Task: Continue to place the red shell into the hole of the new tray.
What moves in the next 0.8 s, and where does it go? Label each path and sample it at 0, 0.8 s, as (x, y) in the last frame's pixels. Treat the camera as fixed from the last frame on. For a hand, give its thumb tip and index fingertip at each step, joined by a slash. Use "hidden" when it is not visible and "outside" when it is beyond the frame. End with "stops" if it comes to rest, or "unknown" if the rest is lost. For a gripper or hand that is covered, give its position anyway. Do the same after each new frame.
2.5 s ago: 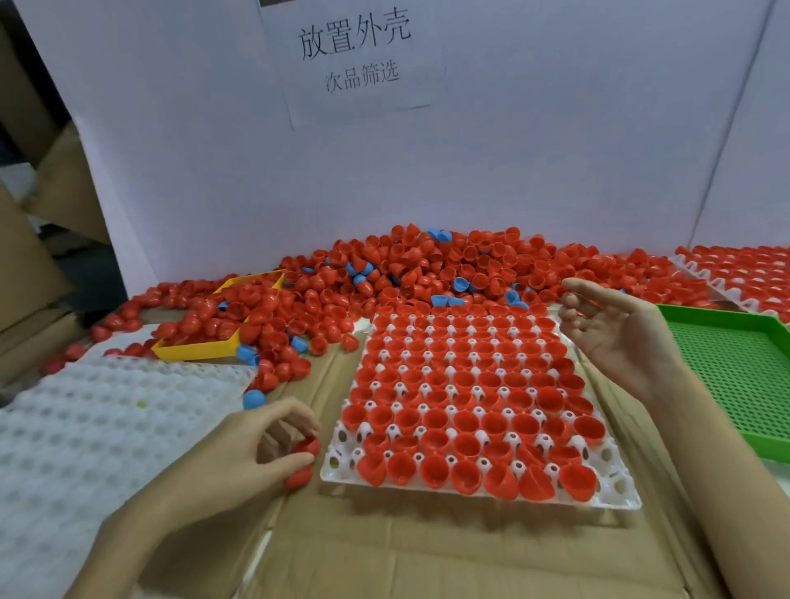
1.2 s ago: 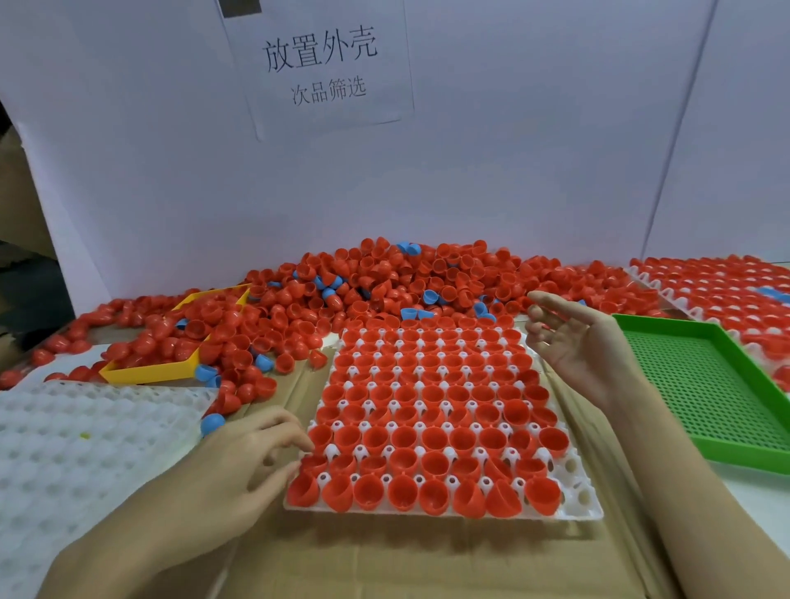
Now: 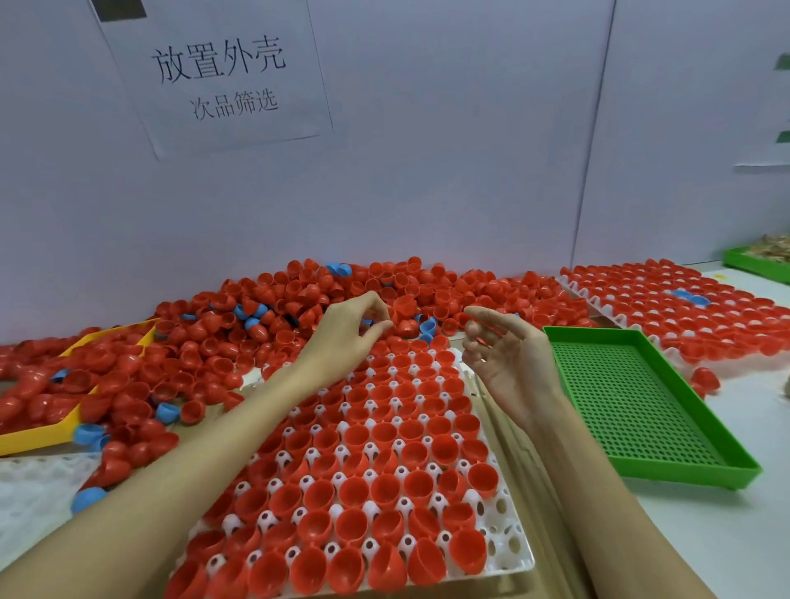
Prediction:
red plastic shell: (385, 324) (368, 403)
left hand: (389, 322)/(387, 321) (345, 400)/(356, 385)
right hand: (479, 316)/(461, 312) (379, 404)/(366, 385)

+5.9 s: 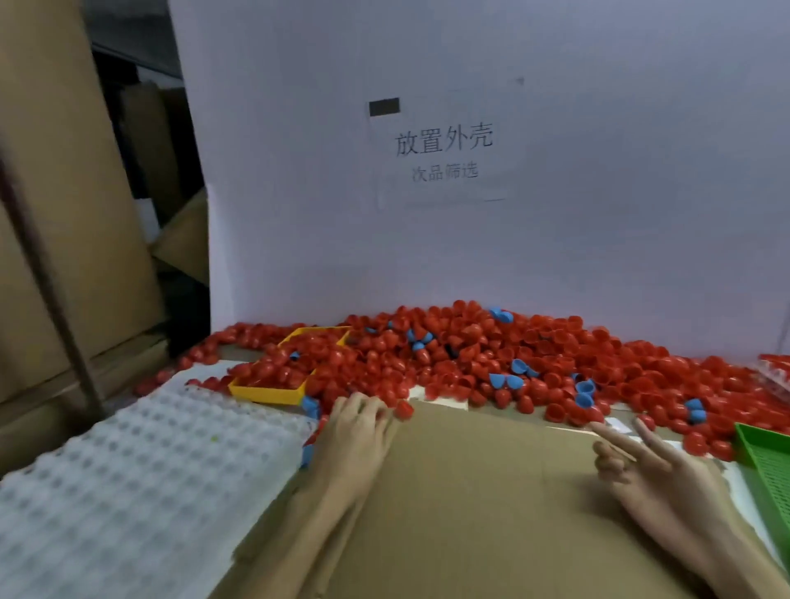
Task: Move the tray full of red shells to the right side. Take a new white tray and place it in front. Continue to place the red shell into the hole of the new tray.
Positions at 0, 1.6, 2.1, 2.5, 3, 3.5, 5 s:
empty white perforated tray: (142, 494) hidden (539, 517) (555, 511) (546, 529) (550, 519) (540, 501)

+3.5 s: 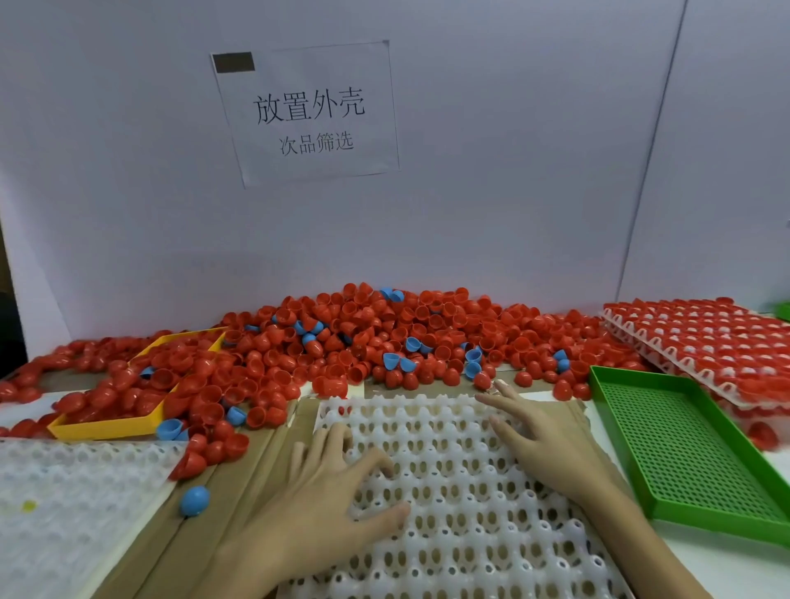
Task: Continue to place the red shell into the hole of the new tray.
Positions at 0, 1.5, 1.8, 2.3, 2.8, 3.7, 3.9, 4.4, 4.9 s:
empty white perforated tray: (442, 500) (430, 484) stops
red plastic shell: hidden (339, 345) (361, 389) (379, 402) (369, 403) (190, 343) hidden hidden hidden
red plastic shell: hidden hidden (384, 395) (410, 417) (441, 397) (434, 403) (433, 402) (431, 430) (423, 439)
red plastic shell: hidden hidden (382, 410) (394, 429) (384, 461) stops
left hand: (409, 510)/(394, 479) (352, 352)/(350, 333) (365, 392)/(371, 373) (391, 402)/(391, 387) (367, 393)/(375, 388) (198, 341)/(198, 335) (213, 325)/(196, 309) (422, 435)/(429, 407) (436, 457)/(443, 410)
right hand: (486, 416)/(475, 390) (488, 414)/(475, 401) (492, 407)/(484, 394) (405, 436)/(394, 403) (432, 412)/(421, 391) (438, 410)/(424, 403) (438, 399)/(422, 401) (428, 414)/(420, 440) (426, 423)/(428, 432)

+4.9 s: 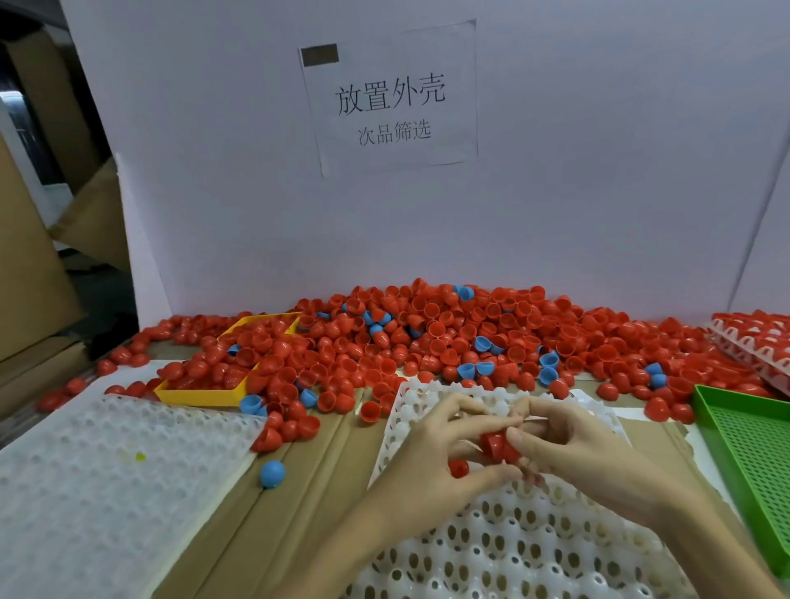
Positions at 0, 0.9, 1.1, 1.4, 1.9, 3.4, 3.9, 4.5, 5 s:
empty white perforated tray: (518, 497) (518, 497) (518, 497) (518, 497) (496, 491) (504, 496) (515, 495) (500, 500) (512, 502)
red plastic shell: (458, 467) (452, 467) (413, 380) (393, 383) (402, 394) hidden hidden hidden hidden
red plastic shell: (430, 487) (426, 481) (389, 392) (376, 395) hidden hidden hidden hidden hidden
left hand: (514, 467)/(523, 418) (472, 489)/(464, 459) (427, 391)/(424, 359) (407, 394)/(386, 385) (389, 385)/(398, 382) (398, 387)/(395, 385) (437, 411)/(420, 381) (420, 448)/(369, 448) (410, 403)/(413, 401)
right hand: (504, 430)/(502, 438) (540, 383)/(514, 409) (543, 383)/(518, 407) (536, 390)/(514, 414) (544, 406)/(538, 393) (617, 422)/(573, 401) (586, 460)/(585, 448) (598, 455)/(575, 417) (601, 441)/(546, 416)

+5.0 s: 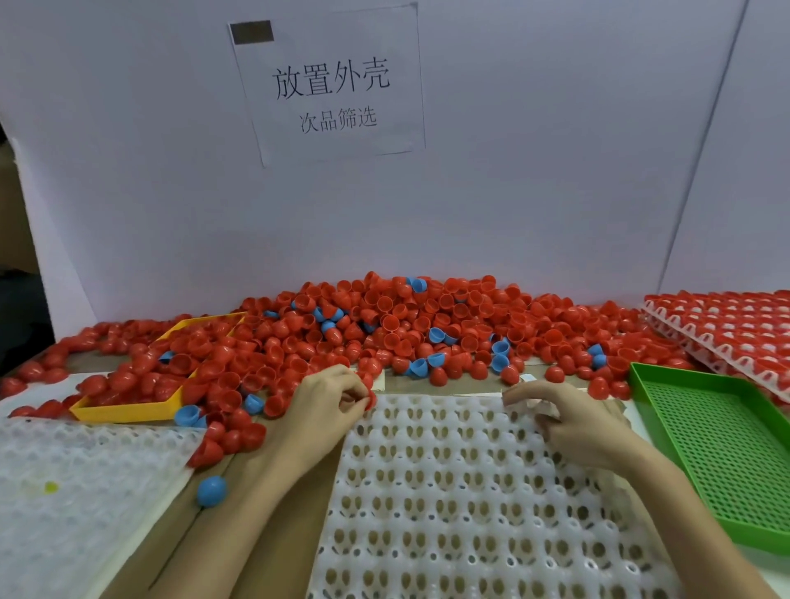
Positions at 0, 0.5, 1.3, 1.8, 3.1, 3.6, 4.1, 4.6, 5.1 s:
red plastic shell: hidden hidden hidden hidden (440, 401) (363, 396) (390, 386) stops
red plastic shell: hidden hidden hidden hidden (438, 432) (379, 413) (390, 406) stops
left hand: (364, 401)/(367, 399) (362, 394)/(374, 387) (379, 405)/(383, 390) (402, 357)/(411, 338) (422, 407)/(442, 392) (376, 391)/(377, 379) (387, 387)/(395, 384) (407, 359)/(400, 356) (400, 363)/(407, 361)
right hand: (551, 424)/(500, 403) (545, 421)/(499, 402) (550, 394)/(518, 384) (550, 394)/(520, 389) (468, 427)/(447, 418) (505, 385)/(485, 381) (508, 386)/(489, 381) stops

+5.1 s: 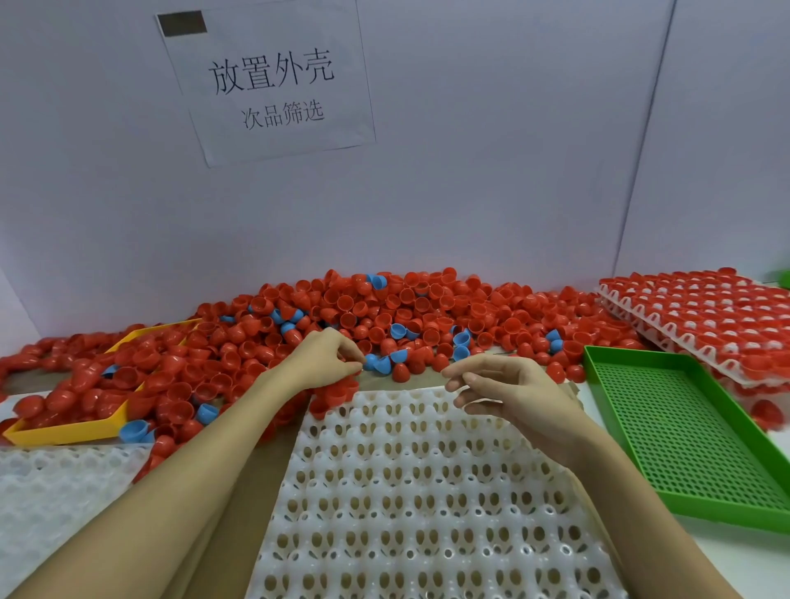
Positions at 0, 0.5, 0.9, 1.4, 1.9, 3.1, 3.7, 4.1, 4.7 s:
red plastic shell: hidden (425, 430) (427, 581) (429, 561) (167, 314) hidden hidden hidden hidden
red plastic shell: hidden (412, 397) (421, 406) (441, 391) (437, 392) (440, 391) (418, 412) (359, 383) (366, 403)
red plastic shell: hidden (389, 408) (393, 415) (415, 397) (411, 397) (414, 396) (403, 423) (329, 391) (345, 411)
left hand: (359, 361)/(366, 359) (409, 408)/(405, 372) (418, 422)/(403, 381) (437, 571)/(439, 532) (181, 320)/(167, 302) (344, 402)/(353, 370) (397, 407)/(402, 401) (360, 385)/(354, 373) (371, 374)/(375, 371)
right hand: (464, 376)/(444, 373) (438, 398)/(419, 360) (423, 412)/(408, 387) (441, 393)/(432, 386) (438, 395)/(430, 386) (440, 393)/(431, 387) (422, 420)/(406, 400) (449, 369)/(428, 350) (465, 364)/(447, 352)

